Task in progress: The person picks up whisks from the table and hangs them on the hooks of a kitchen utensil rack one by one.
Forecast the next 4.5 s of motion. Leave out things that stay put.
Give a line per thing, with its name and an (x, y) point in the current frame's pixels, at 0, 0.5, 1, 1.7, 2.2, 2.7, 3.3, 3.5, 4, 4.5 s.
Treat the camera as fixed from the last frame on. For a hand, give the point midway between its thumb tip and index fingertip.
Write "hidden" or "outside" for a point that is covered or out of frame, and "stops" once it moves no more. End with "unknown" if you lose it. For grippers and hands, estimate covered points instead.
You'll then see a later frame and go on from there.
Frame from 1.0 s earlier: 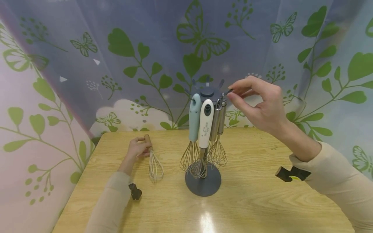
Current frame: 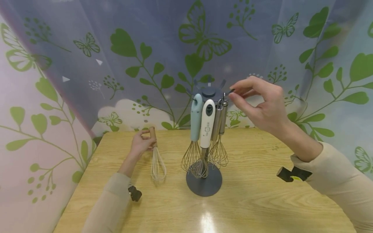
wooden-handled whisk: (156, 150) (159, 148) (162, 148) (169, 145) (172, 140) (175, 135) (173, 130) (172, 128) (170, 123) (170, 118)
left hand: (155, 134) (158, 131) (162, 130) (170, 127) (174, 123) (176, 119) (174, 114) (174, 112) (172, 108) (173, 104)

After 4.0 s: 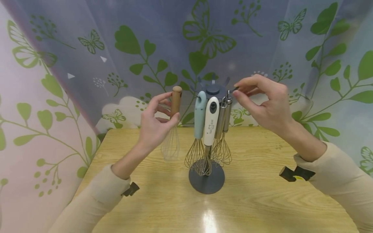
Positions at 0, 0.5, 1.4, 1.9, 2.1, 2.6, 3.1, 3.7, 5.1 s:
wooden-handled whisk: (174, 120) (174, 116) (178, 112) (179, 111) (180, 111) (180, 112) (181, 111) (182, 111) (188, 112)
left hand: (176, 105) (176, 102) (180, 100) (182, 100) (183, 100) (183, 101) (183, 101) (185, 101) (190, 103)

